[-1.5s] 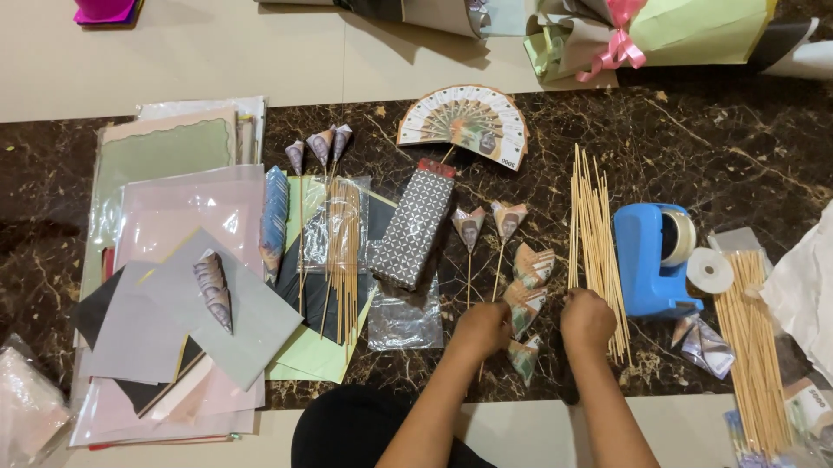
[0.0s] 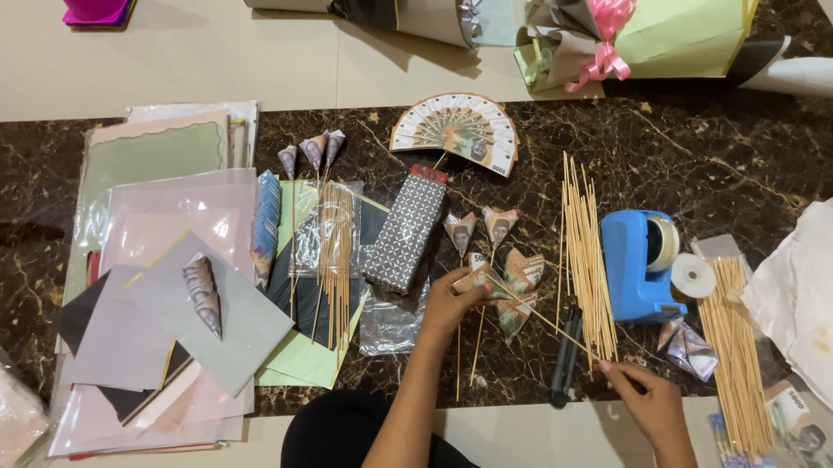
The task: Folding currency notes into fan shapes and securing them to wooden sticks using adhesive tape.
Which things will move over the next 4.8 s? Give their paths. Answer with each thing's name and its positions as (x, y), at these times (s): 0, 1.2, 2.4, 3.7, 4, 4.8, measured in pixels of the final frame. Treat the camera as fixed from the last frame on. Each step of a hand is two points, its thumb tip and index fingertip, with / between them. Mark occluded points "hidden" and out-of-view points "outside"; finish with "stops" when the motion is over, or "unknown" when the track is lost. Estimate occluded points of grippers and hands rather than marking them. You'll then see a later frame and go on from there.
orange folded banknote cone: (476, 277) (455, 262) (503, 293) (501, 301) (501, 304) (494, 292)
wooden skewer: (544, 320) (581, 313) (532, 337) (526, 344) (552, 388) (557, 372)
left hand: (489, 291)/(474, 271) (454, 268)/(454, 263) (504, 303)/(505, 296) (499, 314)/(496, 301) (500, 316)/(497, 307) (494, 304)/(489, 300)
right hand: (605, 368)/(610, 368) (674, 359)/(677, 346) (534, 339)/(531, 326) (527, 343)/(527, 325) (671, 306)/(682, 299) (685, 315)/(681, 316)

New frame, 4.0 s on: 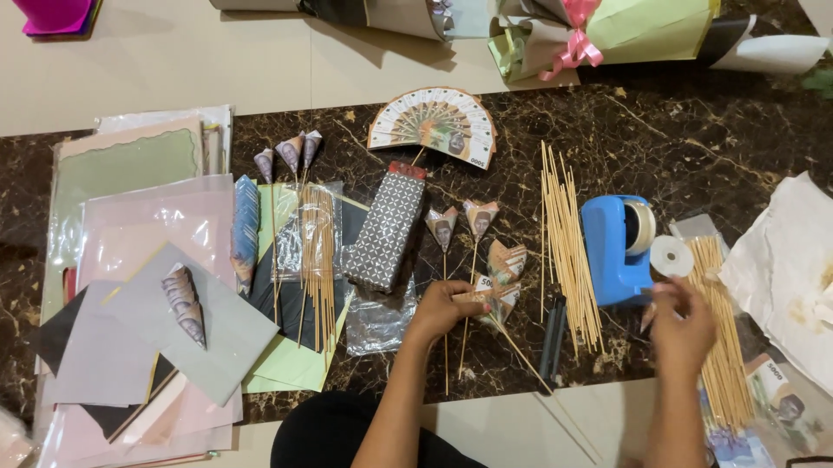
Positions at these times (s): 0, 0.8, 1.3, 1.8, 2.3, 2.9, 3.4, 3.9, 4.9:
orange folded banknote cone: (487, 299) (479, 287) (477, 287) (471, 279) (474, 275) (477, 277) (478, 276) (485, 279) (490, 293)
wooden skewer: (540, 380) (545, 363) (548, 358) (549, 337) (566, 340) (560, 352) (554, 340) (549, 343) (549, 364)
left hand: (486, 312)/(483, 302) (480, 299)/(475, 295) (480, 297)/(476, 291) (476, 290)/(467, 281) (475, 287)/(469, 278) (480, 288)/(474, 281) (480, 287)/(478, 282) (485, 292)/(484, 286) (484, 296)/(482, 297)
right hand: (653, 291)/(663, 284) (668, 299)/(664, 300) (653, 305)/(657, 304) (605, 308)/(611, 305) (498, 293)/(506, 291) (495, 295)/(508, 287) (494, 310)/(497, 292) (490, 316)/(499, 288) (658, 275)/(661, 288)

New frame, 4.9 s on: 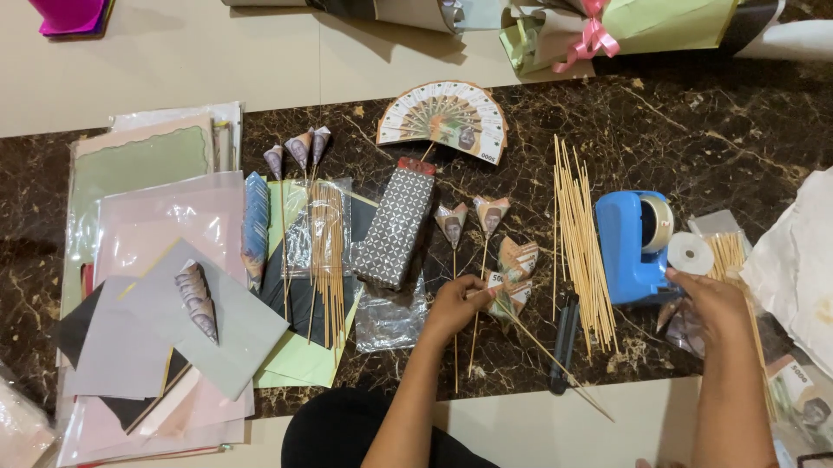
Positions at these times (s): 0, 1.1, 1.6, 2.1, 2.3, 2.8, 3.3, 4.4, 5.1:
orange folded banknote cone: (497, 291) (497, 293) (503, 298) (501, 298) (500, 299) (498, 295) (496, 281) (443, 281) (502, 213)
wooden skewer: (557, 364) (557, 361) (551, 355) (583, 392) (583, 396) (576, 396) (562, 372) (480, 349) (487, 312)
left hand: (491, 294)/(489, 295) (486, 284)/(488, 290) (488, 289)/(492, 290) (489, 293)/(496, 295) (491, 297)/(496, 298) (493, 297)/(498, 296) (490, 286)/(494, 284) (452, 280)/(423, 248) (475, 267)/(441, 239)
right hand: (672, 273)/(676, 287) (663, 313)/(675, 322) (534, 315)/(555, 284) (510, 301)/(527, 301) (511, 303)/(520, 301) (505, 302)/(509, 291) (499, 303)/(507, 288) (505, 406)/(509, 416) (486, 346)/(496, 324)

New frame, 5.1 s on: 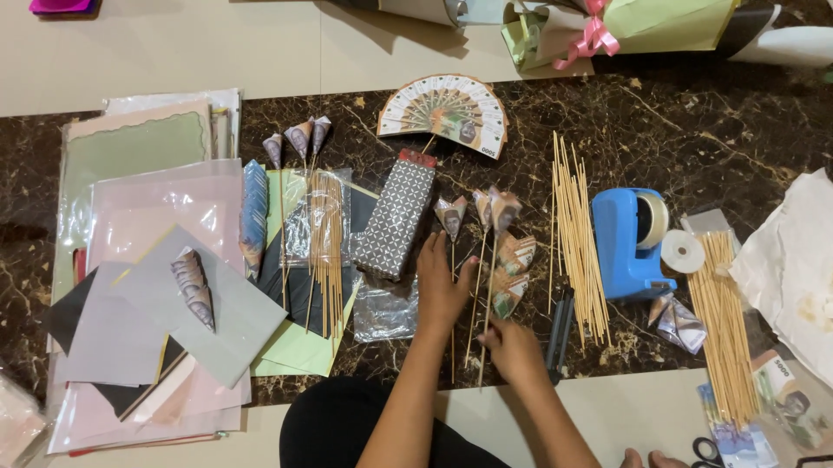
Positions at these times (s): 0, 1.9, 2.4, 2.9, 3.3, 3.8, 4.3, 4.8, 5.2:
orange folded banknote cone: (504, 208) (518, 219) stops
orange folded banknote cone: (505, 299) (515, 287) (502, 295) (510, 315) (525, 311) (523, 361) (488, 342) (459, 342) (458, 333)
orange folded banknote cone: (509, 286) (523, 280) (508, 291) (526, 313) (541, 311) (547, 372) (548, 323) (531, 295) (531, 295)
right hand: (484, 340)/(494, 318) (513, 306)/(520, 277) (500, 319)/(506, 283) (527, 320)/(530, 282) (553, 317)/(548, 300) (559, 365)/(549, 341) (564, 314)/(566, 302) (567, 297)/(562, 297) (576, 293)/(578, 289)

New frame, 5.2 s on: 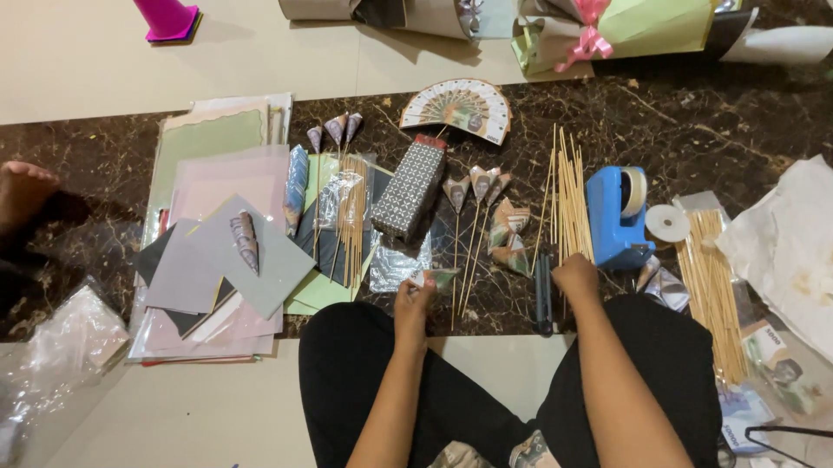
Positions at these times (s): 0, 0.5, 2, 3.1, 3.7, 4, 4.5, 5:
wooden skewer: hidden (496, 273) (523, 258) (546, 292) (545, 295) (520, 281) (520, 288) (516, 287)
left hand: (431, 281)/(425, 281) (435, 284)/(427, 271) (421, 277)/(418, 274) (450, 294)/(442, 281) (447, 290)/(440, 283) (435, 286)/(429, 281) (439, 289)/(439, 290) (434, 290)/(434, 290)
right hand: (562, 270)/(567, 269) (565, 289)/(565, 289) (578, 252)/(575, 243) (476, 292)/(472, 282) (475, 296)/(474, 286) (581, 242)/(607, 226) (603, 255)/(627, 261) (622, 225)/(631, 238)

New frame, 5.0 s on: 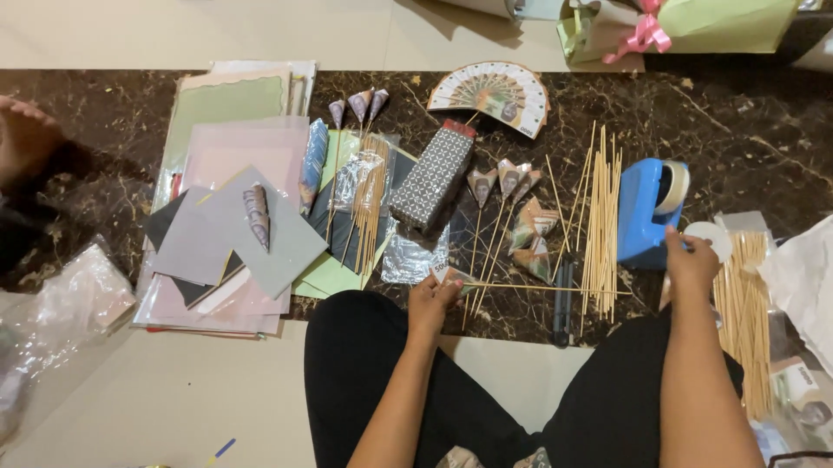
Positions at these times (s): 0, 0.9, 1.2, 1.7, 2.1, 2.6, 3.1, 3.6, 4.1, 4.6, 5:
wooden skewer: (547, 289) (547, 286) (549, 285) (569, 287) (559, 285) (557, 290) (563, 290) (560, 295) (533, 279) (540, 293) (542, 294)
right hand: (670, 228)/(677, 241) (663, 255)/(665, 265) (672, 253)/(677, 261) (506, 280)/(512, 271) (484, 284)/(489, 276) (481, 284)/(485, 275) (479, 289)/(478, 285) (480, 289)/(474, 274) (573, 272)/(578, 242) (673, 219)/(670, 233) (682, 235)/(683, 240)

